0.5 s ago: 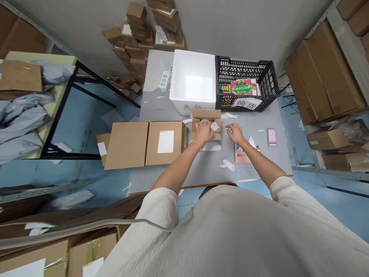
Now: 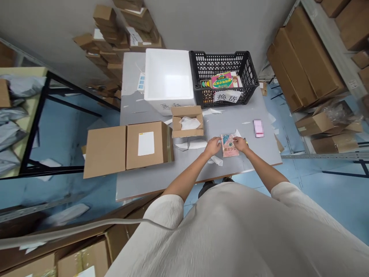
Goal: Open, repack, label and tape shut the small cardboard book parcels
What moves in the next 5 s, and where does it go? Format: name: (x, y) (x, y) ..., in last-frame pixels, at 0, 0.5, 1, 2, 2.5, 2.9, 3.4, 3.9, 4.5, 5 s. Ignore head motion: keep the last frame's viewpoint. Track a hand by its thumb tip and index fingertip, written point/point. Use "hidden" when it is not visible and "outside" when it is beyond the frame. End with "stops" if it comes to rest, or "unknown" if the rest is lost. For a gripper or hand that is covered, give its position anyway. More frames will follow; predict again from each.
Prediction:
pink book: (229, 145) (228, 144) (227, 145) (211, 129) (216, 131) (218, 127) (216, 132) (209, 132) (209, 126) (212, 101)
left hand: (219, 144)/(223, 140) (224, 154)/(222, 149) (223, 153)/(220, 150) (213, 129)/(213, 134) unknown
right hand: (234, 142)/(231, 139) (233, 150)/(232, 147) (231, 150)/(232, 148) (215, 141)/(213, 136) (223, 132)/(226, 132) (219, 133)/(218, 131) (216, 141)/(212, 139) (220, 141)/(220, 137) (218, 136)/(219, 135) (220, 114)/(222, 113)

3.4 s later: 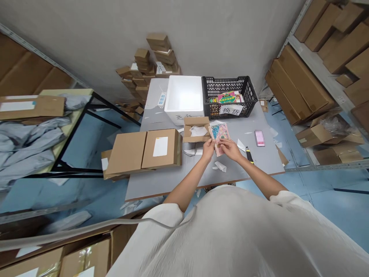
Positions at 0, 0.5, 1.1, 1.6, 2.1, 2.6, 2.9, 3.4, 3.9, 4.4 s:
white wrapping sheet: (198, 131) (198, 131) (198, 131) (198, 131) (198, 131) (198, 131) (198, 131) (198, 134) (206, 140) (213, 142)
small open cardboard box: (196, 130) (196, 130) (196, 130) (196, 130) (196, 130) (196, 130) (198, 132) (197, 133) (204, 139) (212, 141)
pink book: (220, 138) (214, 138) (214, 133) (217, 112) (216, 99) stops
left hand: (217, 137)/(217, 140) (207, 136)/(209, 138) (210, 145)/(207, 147) (213, 124)/(211, 126) (210, 114)/(207, 111) (199, 127)/(198, 125) (189, 139)/(187, 134) (189, 144)/(187, 138) (195, 148)/(196, 146) (202, 150)/(203, 147)
right hand: (220, 145)/(217, 144) (224, 146)/(224, 143) (222, 141)/(223, 142) (224, 123)/(226, 123) (221, 112)/(224, 109) (216, 125)/(217, 124) (211, 136)/(211, 134) (208, 141)/(209, 138) (216, 145)/(218, 144) (224, 148)/(225, 145)

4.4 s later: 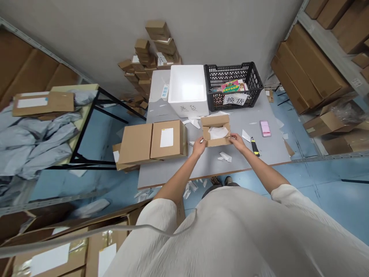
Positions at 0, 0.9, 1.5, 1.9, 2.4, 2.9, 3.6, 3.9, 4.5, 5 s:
white wrapping sheet: (217, 132) (198, 125) (118, 142) (91, 158) hidden hidden hidden hidden hidden hidden
small open cardboard box: (216, 131) (197, 122) (121, 140) (99, 154) (104, 155) (108, 155) hidden hidden hidden hidden
taped cardboard parcel with white labels: (168, 138) (168, 138) (168, 138) (168, 138) (168, 138) (166, 141) (174, 139) (177, 137) (210, 136) (220, 134)
left hand: (206, 140)/(207, 138) (185, 135)/(184, 129) (111, 159)/(111, 153) (90, 174)/(90, 169) unknown
right hand: (228, 138)/(229, 135) (212, 130)/(214, 124) (140, 142)/(148, 134) (113, 149)/(125, 144) (117, 148)/(125, 141) (165, 141)/(167, 139) (182, 146)/(185, 144) (185, 144)/(188, 144) (218, 143)/(219, 145) (229, 144)/(228, 143)

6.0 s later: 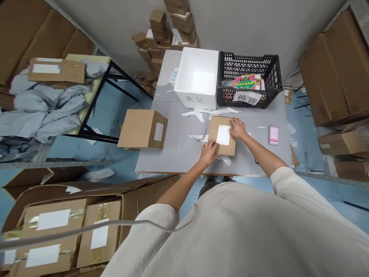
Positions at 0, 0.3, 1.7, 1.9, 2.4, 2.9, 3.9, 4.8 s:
left hand: (217, 155)/(220, 145) (213, 152)/(214, 143) (209, 126)/(207, 119) (206, 122)/(204, 117) (207, 133)/(204, 132) (208, 136)/(203, 130) (207, 137)/(204, 131) (209, 132)/(206, 123)
right hand: (230, 130)/(229, 121) (230, 127)/(231, 120) (240, 126)/(245, 120) (243, 123)/(247, 118) (242, 132)/(244, 134) (240, 136)/(244, 130) (241, 137)/(246, 131) (238, 133)/(243, 125)

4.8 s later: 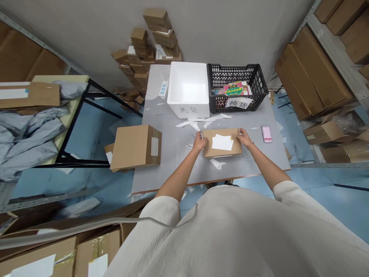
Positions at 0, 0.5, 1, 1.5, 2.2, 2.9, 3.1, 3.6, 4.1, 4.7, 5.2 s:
taped cardboard parcel with white labels: (222, 142) (222, 134) (222, 137) (223, 137) (208, 134) (194, 135) (190, 136) (214, 133) (232, 132) (219, 131) (212, 132)
left hand: (207, 138)/(202, 131) (205, 130)/(198, 124) (207, 141)/(202, 136) (218, 145)/(220, 134) (221, 139)/(218, 128) (182, 141)/(182, 132) (179, 142)/(179, 133) (205, 139)/(204, 130) (223, 140)/(222, 131) (232, 139)/(231, 131) (202, 139)/(200, 127)
right hand: (235, 136)/(238, 127) (242, 128)/(244, 122) (240, 137)/(241, 137) (240, 138)/(239, 136) (222, 134)/(219, 131) (204, 141)/(210, 127) (202, 143)/(208, 129) (223, 138)/(228, 128) (241, 138)/(245, 128) (235, 132)/(233, 124) (228, 140)/(228, 135)

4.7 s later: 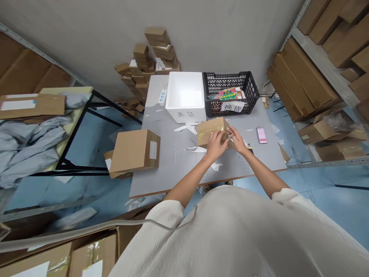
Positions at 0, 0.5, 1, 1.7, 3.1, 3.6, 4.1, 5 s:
taped cardboard parcel with white labels: (214, 132) (207, 134) (202, 138) (217, 139) stops
black and yellow utility knife: (250, 148) (250, 148) (250, 148) (250, 148) (249, 151) (247, 142) (224, 138) (211, 138)
left hand: (226, 140)/(226, 132) (198, 141)/(196, 129) (186, 148)/(186, 137) (202, 150)/(201, 139) (211, 150)/(211, 144) (210, 151)/(212, 144) (211, 155)/(217, 146) (213, 157)/(217, 148)
right hand: (229, 133)/(227, 126) (224, 142)/(224, 137) (217, 145)/(218, 140) (232, 145)/(232, 141) (249, 158)/(250, 155) (246, 144)/(247, 140) (224, 140)/(223, 139) (213, 139)/(212, 138)

